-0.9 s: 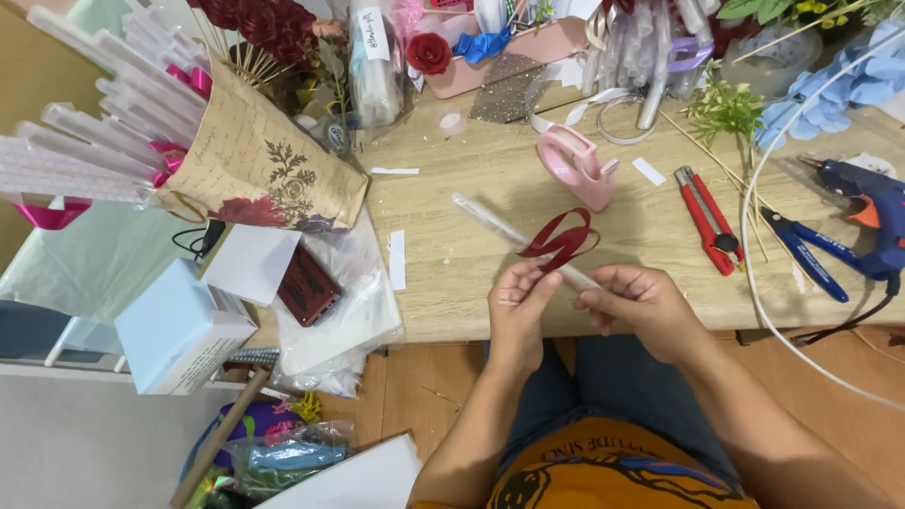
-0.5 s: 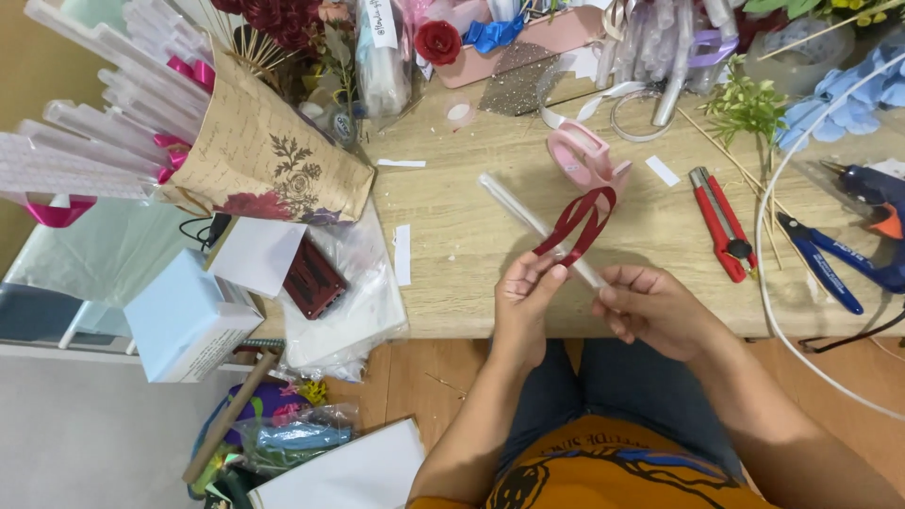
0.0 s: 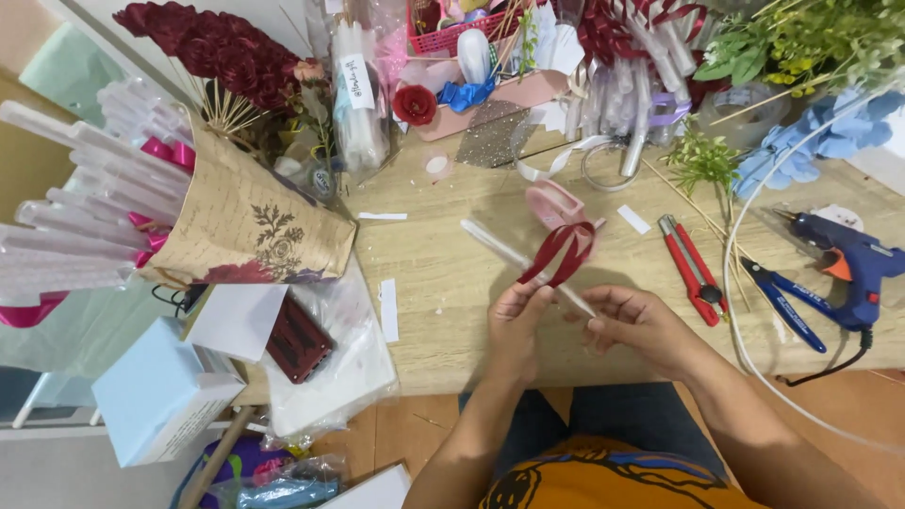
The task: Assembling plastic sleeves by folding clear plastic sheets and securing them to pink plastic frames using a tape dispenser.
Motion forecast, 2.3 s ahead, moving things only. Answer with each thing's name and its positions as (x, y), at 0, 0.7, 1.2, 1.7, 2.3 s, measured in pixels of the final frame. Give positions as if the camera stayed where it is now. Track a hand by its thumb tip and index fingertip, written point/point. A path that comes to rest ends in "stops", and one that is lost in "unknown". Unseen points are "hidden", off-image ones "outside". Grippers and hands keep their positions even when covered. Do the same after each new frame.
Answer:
clear plastic sleeve with dark red ribbon: (532, 271) (513, 254) (590, 114) (672, 13) hidden
left hand: (551, 286)/(550, 280) (533, 262)/(533, 263) (457, 221)/(462, 215) (470, 236)/(473, 227) (471, 235)/(474, 227)
right hand: (588, 325)/(575, 302) (582, 300)/(572, 276) (638, 194)/(642, 170) (670, 48)/(673, 32) unknown

